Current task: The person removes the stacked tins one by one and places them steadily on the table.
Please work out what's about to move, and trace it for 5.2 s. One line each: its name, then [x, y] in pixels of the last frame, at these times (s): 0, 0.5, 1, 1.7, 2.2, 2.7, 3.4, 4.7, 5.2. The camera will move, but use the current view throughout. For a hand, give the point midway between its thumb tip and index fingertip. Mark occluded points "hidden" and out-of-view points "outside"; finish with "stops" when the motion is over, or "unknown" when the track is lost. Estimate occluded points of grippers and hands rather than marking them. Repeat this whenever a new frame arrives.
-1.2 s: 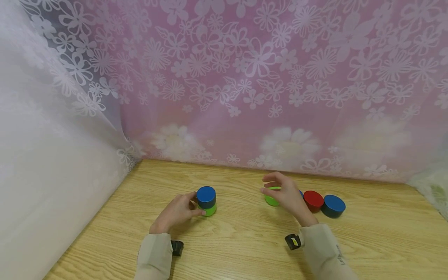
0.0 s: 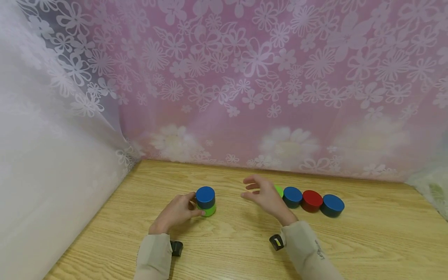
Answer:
blue round tin: [205, 197] [205, 197] [205, 197] [205, 197] [205, 197] [206, 196] [208, 195] [235, 188] [244, 188]
right hand: [246, 187] [240, 189] [233, 191] [222, 195] [217, 195] [212, 195] [211, 195] [238, 188] [246, 187]

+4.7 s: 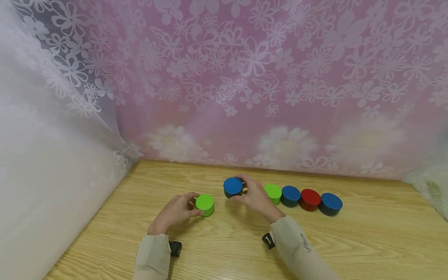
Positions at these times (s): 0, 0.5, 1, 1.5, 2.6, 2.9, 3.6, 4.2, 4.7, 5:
blue round tin: [233, 187] [242, 187] [250, 186] [256, 185] [274, 184] [277, 183] [290, 185] [300, 187] [312, 188] [321, 189]
right hand: [236, 187] [245, 186] [252, 185] [259, 184] [276, 183] [280, 183] [292, 184] [303, 186] [313, 187] [323, 187]

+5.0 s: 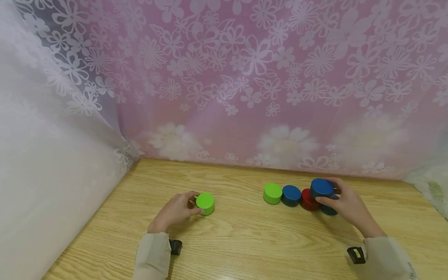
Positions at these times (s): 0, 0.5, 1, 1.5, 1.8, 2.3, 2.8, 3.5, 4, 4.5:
blue round tin: [322, 190] [337, 191] [352, 196] [358, 202] [355, 206] [353, 209] stops
green round tin: [205, 203] [205, 203] [205, 203] [205, 203] [205, 203] [205, 203] [209, 203] [226, 198] [242, 194] [252, 191]
left hand: [209, 203] [209, 203] [209, 203] [209, 203] [209, 203] [209, 202] [212, 203] [229, 196] [245, 193] [254, 190]
right hand: [324, 187] [339, 189] [353, 193] [361, 200] [358, 204] [355, 208] [363, 201] stops

